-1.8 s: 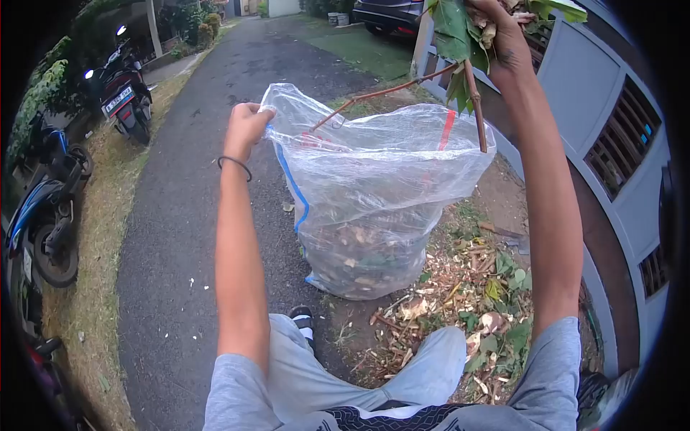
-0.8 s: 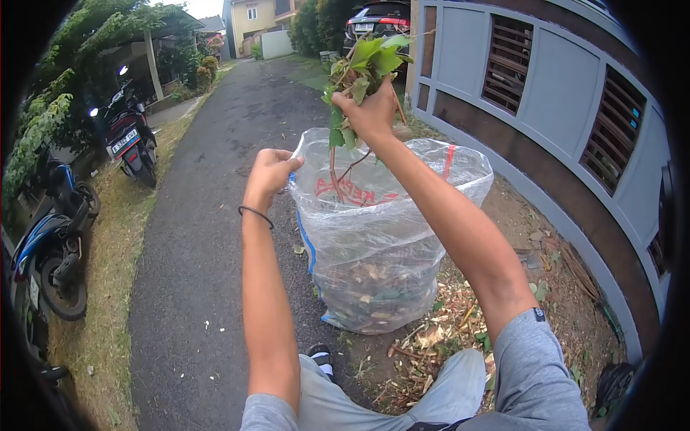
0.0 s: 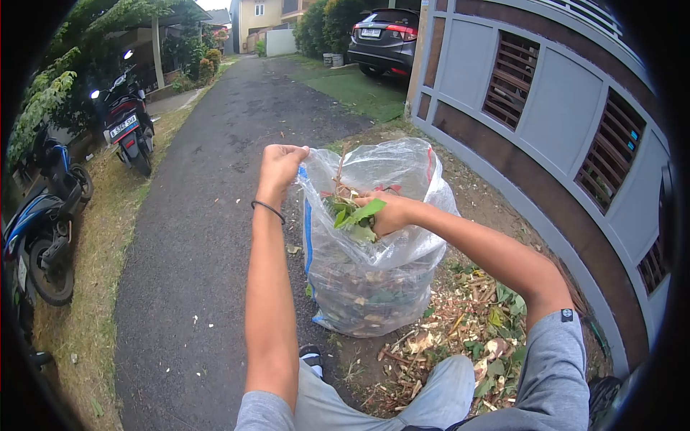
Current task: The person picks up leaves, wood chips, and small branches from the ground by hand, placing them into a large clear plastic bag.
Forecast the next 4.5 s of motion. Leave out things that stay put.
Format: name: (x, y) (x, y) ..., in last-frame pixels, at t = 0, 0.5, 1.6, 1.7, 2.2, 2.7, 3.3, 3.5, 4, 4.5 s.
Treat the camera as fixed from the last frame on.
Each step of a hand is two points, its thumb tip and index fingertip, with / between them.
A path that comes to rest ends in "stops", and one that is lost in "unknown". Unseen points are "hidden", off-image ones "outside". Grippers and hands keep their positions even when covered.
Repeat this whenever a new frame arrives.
large clear plastic bag: (372, 246) (372, 242) (371, 248) (373, 248) (369, 248) (367, 245) (375, 239) (348, 222) (320, 222) (333, 229)
bunch of green leaves and twigs: (356, 213) (435, 164) hidden hidden hidden hidden hidden hidden hidden hidden
long thin reddish twig: (342, 167) (346, 166) (355, 135) (369, 127) hidden hidden hidden hidden hidden hidden
left hand: (308, 150)/(308, 155) (291, 150)/(294, 156) (286, 154)/(288, 158) (283, 154)/(285, 158) (280, 151)/(283, 155) (283, 149)/(285, 154) (290, 131)/(286, 135) (264, 132)/(269, 129) (219, 140)/(225, 139) (208, 246)/(215, 250)
right hand: (369, 231)/(354, 213) (407, 195)/(407, 179) (349, 172)/(342, 165) (363, 157)/(357, 146) (390, 215)/(391, 213) (405, 208)/(426, 204) (525, 196)/(527, 191) (543, 245)/(546, 236) (507, 366)/(526, 359) (487, 336)/(492, 337)

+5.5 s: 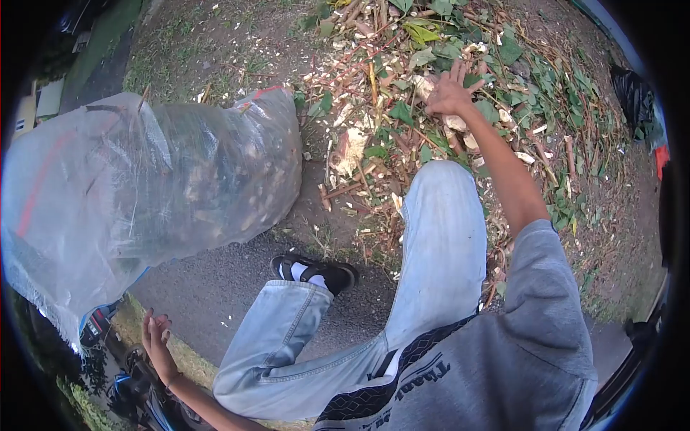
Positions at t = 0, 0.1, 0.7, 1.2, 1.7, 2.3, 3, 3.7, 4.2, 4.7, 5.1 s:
large clear plastic bag: (146, 189) (146, 189) (172, 167) (178, 154) (178, 149) (181, 129) (218, 145) (201, 141) (183, 158) (180, 151) (181, 168)
large wood chunk with brown bark: (428, 88) (425, 99) outside hidden (52, 256) (235, 257) stops
pale yellow split wood chunk: (348, 151) (348, 151) (348, 151) (348, 151) (348, 151) (350, 148) (351, 145) (451, 4) hidden (172, 295) (172, 295)
left hand: (157, 320)/(158, 310) (126, 332)/(127, 321) (59, 308)/(53, 306) (56, 294)/(62, 293) (39, 294)/(44, 284) unknown
right hand: (433, 110)/(452, 82) (440, 123)/(442, 85) unknown

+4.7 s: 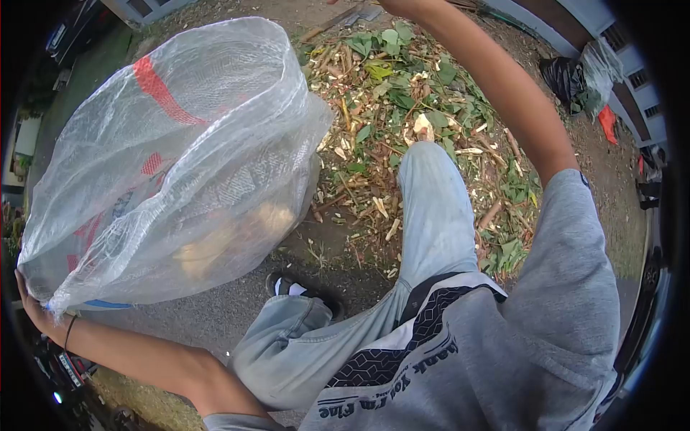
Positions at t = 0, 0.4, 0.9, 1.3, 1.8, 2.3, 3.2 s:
large clear plastic bag: (183, 172) (181, 190) (197, 187) (200, 169) (189, 187) (181, 175) (171, 209)
small white and brown wood chunk: (423, 127) (420, 124) (418, 121) outside (183, 242) stops
left hand: (27, 281)/(23, 267) (25, 277)/(25, 267) (22, 263)/(25, 247) unknown
right hand: outside (405, 114)/(419, 96) (418, 121)/(427, 109) unknown

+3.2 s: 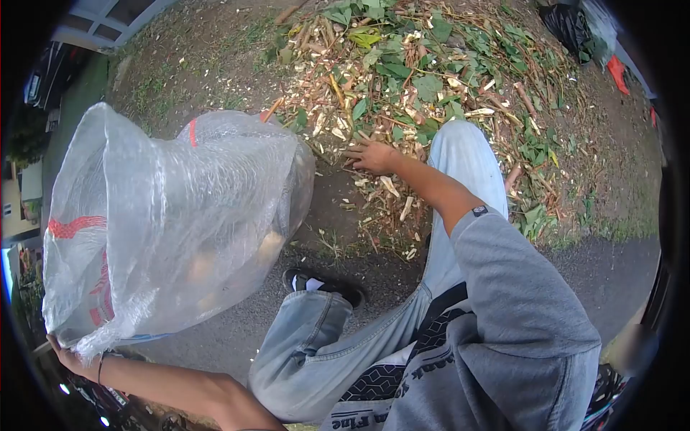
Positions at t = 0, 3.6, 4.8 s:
large clear plastic bag: (172, 226) (327, 183) (327, 183)

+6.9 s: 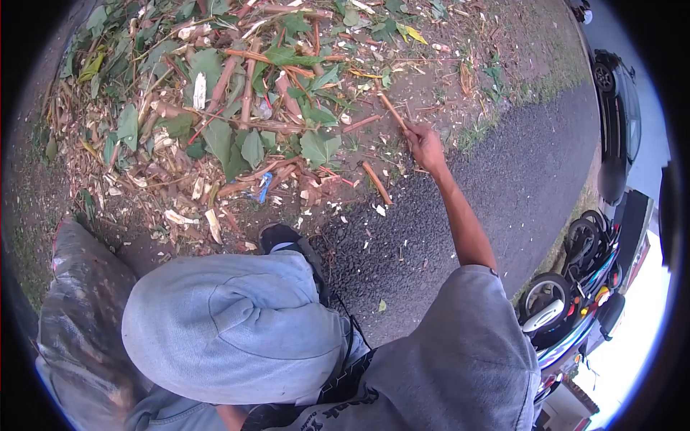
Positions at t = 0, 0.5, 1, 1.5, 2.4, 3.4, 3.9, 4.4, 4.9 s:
thin straight tan stick: (394, 112) (482, 95) (363, 113) (330, 128) (354, 150) (352, 183) (357, 182) stops
left hand: (216, 344)/(199, 334) (221, 345)/(205, 335) (224, 343)/(210, 333) (230, 335)/(216, 323) (240, 337)/(222, 316) (241, 350)/(218, 329) (241, 344)/(213, 322) (239, 337)/(204, 314) (194, 196)/(159, 216)
right hand: (414, 129)/(414, 121) (479, 105)/(478, 103) (384, 144)/(379, 133) (351, 170)/(353, 152) (371, 179)/(371, 164) (327, 188)/(357, 160) (293, 206)/(304, 147) (300, 218)/(275, 163) (293, 176)/(333, 141)

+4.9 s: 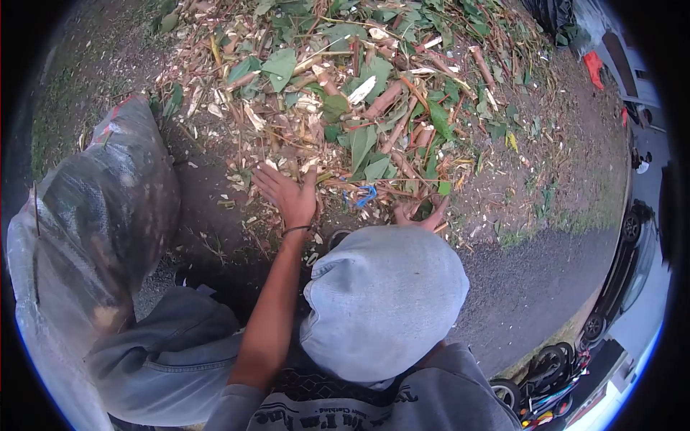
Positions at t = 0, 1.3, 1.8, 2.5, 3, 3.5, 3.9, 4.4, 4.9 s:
thick reddish branch piece: (383, 101) (383, 101) (383, 101) hidden hidden (341, 131) (337, 134) (337, 134) (350, 138)
slender brown branch piece: (398, 129) (398, 129) (398, 129) (398, 129) (396, 105) (401, 92) (449, 81) (392, 99) hidden
left hand: (312, 170)/(261, 164) (345, 166)/(332, 145) (336, 143)/(338, 137) (391, 113)/(379, 98) (373, 112)/(361, 118) (337, 164)/(334, 154) (322, 150)/(308, 140) (281, 114)/(246, 102) (327, 128)/(304, 121)
right hand: (396, 205)/(438, 196) (349, 132)/(415, 119) (359, 138)/(415, 118) (381, 124)/(411, 115) (375, 152)/(408, 125) (377, 144)/(407, 118) (402, 141)/(418, 123) (427, 136)/(451, 119) (362, 133)/(398, 116)

